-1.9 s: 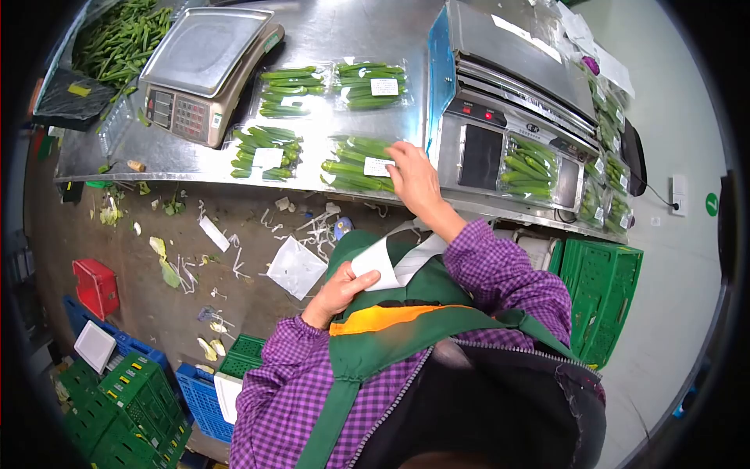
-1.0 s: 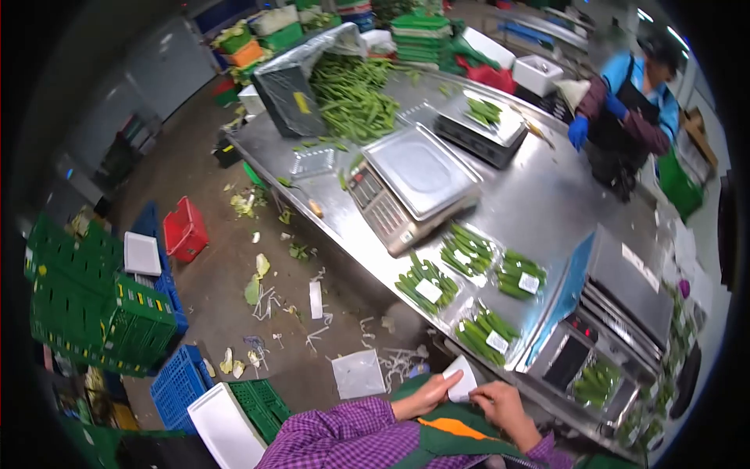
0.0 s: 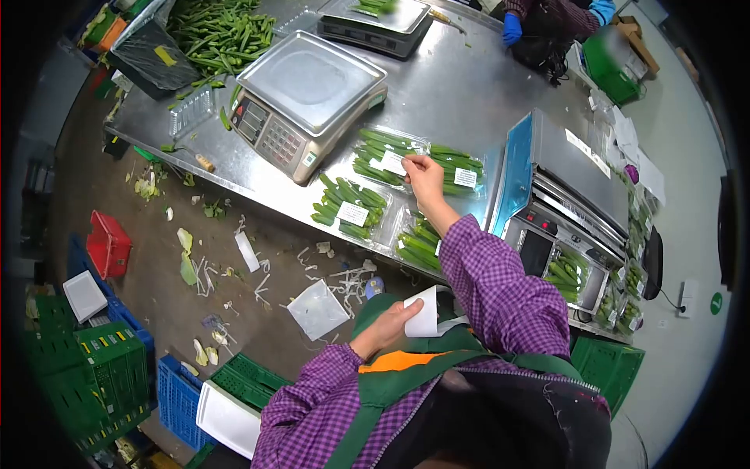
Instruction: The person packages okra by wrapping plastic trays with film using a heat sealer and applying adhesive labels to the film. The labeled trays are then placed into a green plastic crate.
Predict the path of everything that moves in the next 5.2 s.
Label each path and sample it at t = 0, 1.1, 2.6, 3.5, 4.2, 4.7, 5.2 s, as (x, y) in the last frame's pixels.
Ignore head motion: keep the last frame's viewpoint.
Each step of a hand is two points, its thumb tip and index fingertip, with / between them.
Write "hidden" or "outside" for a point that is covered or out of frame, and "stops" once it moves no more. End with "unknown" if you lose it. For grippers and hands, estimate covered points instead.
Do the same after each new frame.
strip of white labels: (422, 313) (410, 293) (438, 332) (539, 308) (524, 311) (504, 306) (504, 306)
sheet of small oval stickers: hidden hidden hidden hidden (355, 451) (355, 451) (393, 466)
left hand: (420, 302)/(434, 310) (453, 308)/(461, 309) (523, 392)/(520, 392) (589, 387)/(583, 385) (575, 374)/(569, 373) (541, 357)/(537, 351) (493, 428)/(489, 423)
right hand: (402, 160)/(404, 158) (479, 328)/(472, 306) (582, 301)/(586, 293) (533, 412)/(530, 408) (507, 414)/(504, 410) (397, 422)/(392, 416) (400, 449)/(401, 447)

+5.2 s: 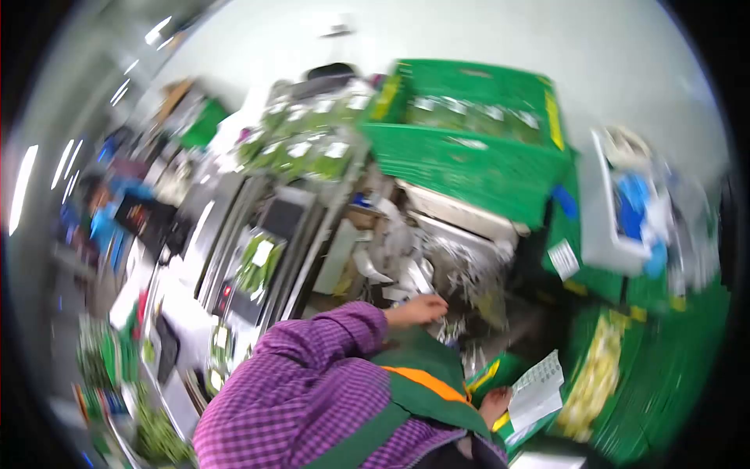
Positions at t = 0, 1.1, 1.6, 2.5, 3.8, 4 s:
sheet of small oval stickers: (536, 393) (273, 370) (272, 406) (240, 437) (236, 439) (234, 436)
left hand: (444, 310)/(446, 308) (262, 382)/(250, 361) (257, 415)/(258, 410) (230, 438)/(236, 441) (225, 438)/(231, 441) (224, 433)/(229, 435)
right hand: (506, 389)/(503, 389) (308, 350)/(304, 327) (291, 376)/(289, 373) (221, 419)/(222, 415) (205, 381)/(208, 377) (212, 429)/(216, 425)

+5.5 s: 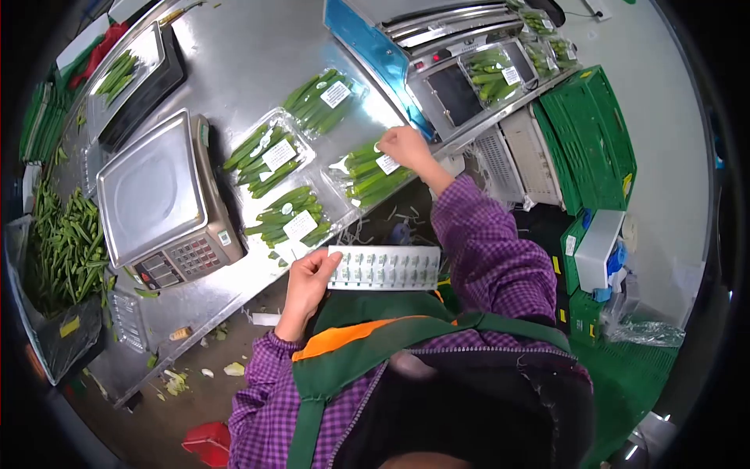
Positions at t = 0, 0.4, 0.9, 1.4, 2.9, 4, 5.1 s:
sheet of small oval stickers: (383, 267) (401, 257) (458, 245) (465, 230) (487, 259) (483, 331) hidden
left hand: (335, 257)/(340, 259) (359, 256)/(347, 227) (407, 239)/(405, 219) (430, 220)/(429, 205) (481, 248)/(486, 239) (537, 275)/(538, 267) (556, 172)/(552, 168)
right hand: (379, 147)/(386, 145) (376, 232)/(369, 220) (425, 248)/(425, 243) (470, 212)/(470, 209) (504, 242)/(489, 247) (469, 341)/(467, 345) (533, 177)/(529, 175)

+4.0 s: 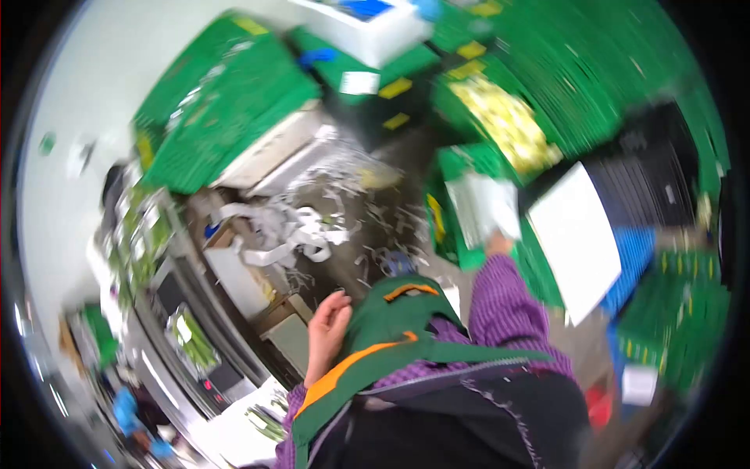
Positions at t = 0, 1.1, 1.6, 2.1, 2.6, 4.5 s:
left hand: (347, 311)/(341, 295) (236, 241)/(237, 234) (215, 234)/(218, 231) (236, 217)/(238, 218) (248, 221)/(248, 222) (158, 193)/(159, 189)
right hand: (493, 234)/(500, 232) (267, 213)/(269, 212) (259, 208)/(264, 208) (236, 206)/(232, 200) (239, 211)/(236, 211) (209, 199)/(216, 192)

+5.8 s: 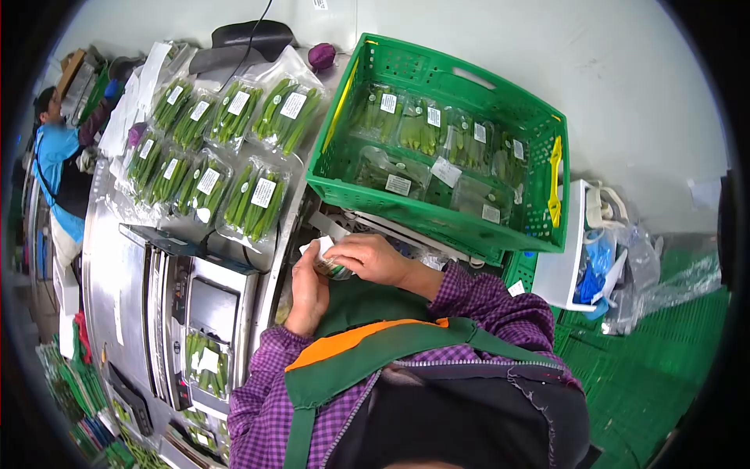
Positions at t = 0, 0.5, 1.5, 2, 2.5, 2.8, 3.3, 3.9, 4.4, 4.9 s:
strip of beige and green labels: (327, 258) (371, 268) (364, 249) (385, 235) (411, 257) (420, 252) (404, 243) (391, 256) (417, 245) (408, 242)
beige and green label: hidden (396, 125) (374, 117) stops
left hand: (311, 244)/(323, 241) (339, 255)/(368, 265) (371, 263)/(382, 261) (369, 237)/(382, 230) (387, 247)/(397, 251) (434, 263)/(436, 266) (387, 246)/(397, 240) (391, 252)/(373, 244) (417, 258)/(422, 260) (381, 243)/(386, 237)
right hand: (338, 262)/(331, 257) (393, 107)/(389, 103) (424, 255)/(385, 241) (427, 242)/(420, 242) (423, 126)/(417, 117) (430, 136)/(421, 123) (442, 237)/(430, 233) (474, 132)/(473, 125) (474, 153)/(466, 141) (445, 252)/(437, 249)

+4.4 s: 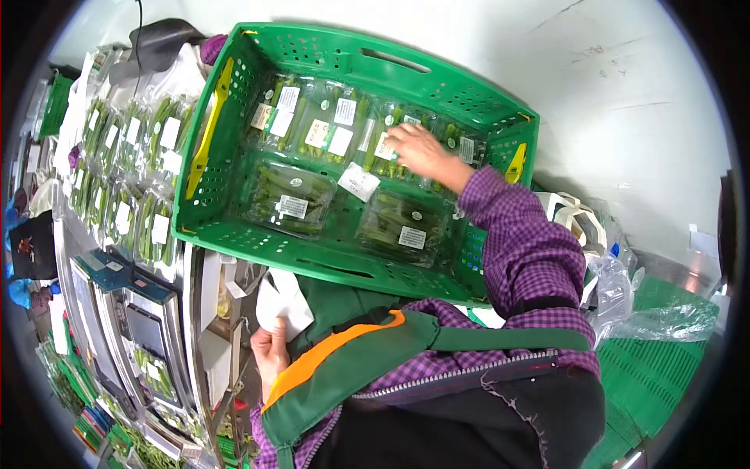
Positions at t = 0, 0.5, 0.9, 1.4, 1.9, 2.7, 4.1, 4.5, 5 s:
strip of beige and green labels: (282, 305) (258, 315) (250, 327) (285, 317) (250, 313) (239, 326) (233, 307) (215, 293) (181, 306)
beige and green label: hidden hidden hidden hidden hidden hidden (387, 226) (347, 247) hidden
left hand: (278, 322)/(289, 320) (235, 312)/(248, 297) (219, 337)/(223, 314) (282, 349)/(291, 341) (234, 315)/(247, 303) (207, 334)/(234, 321) (190, 319)/(223, 299) (210, 299)/(224, 293) (171, 302)/(180, 296)
right hand: (393, 163)/(382, 147) (293, 334)/(283, 330) (449, 157)/(444, 149) (453, 165)/(451, 153) (288, 333)/(263, 319) (271, 183)/(272, 174) (394, 219)/(400, 210) (330, 239)/(333, 212) (197, 312)/(187, 309)

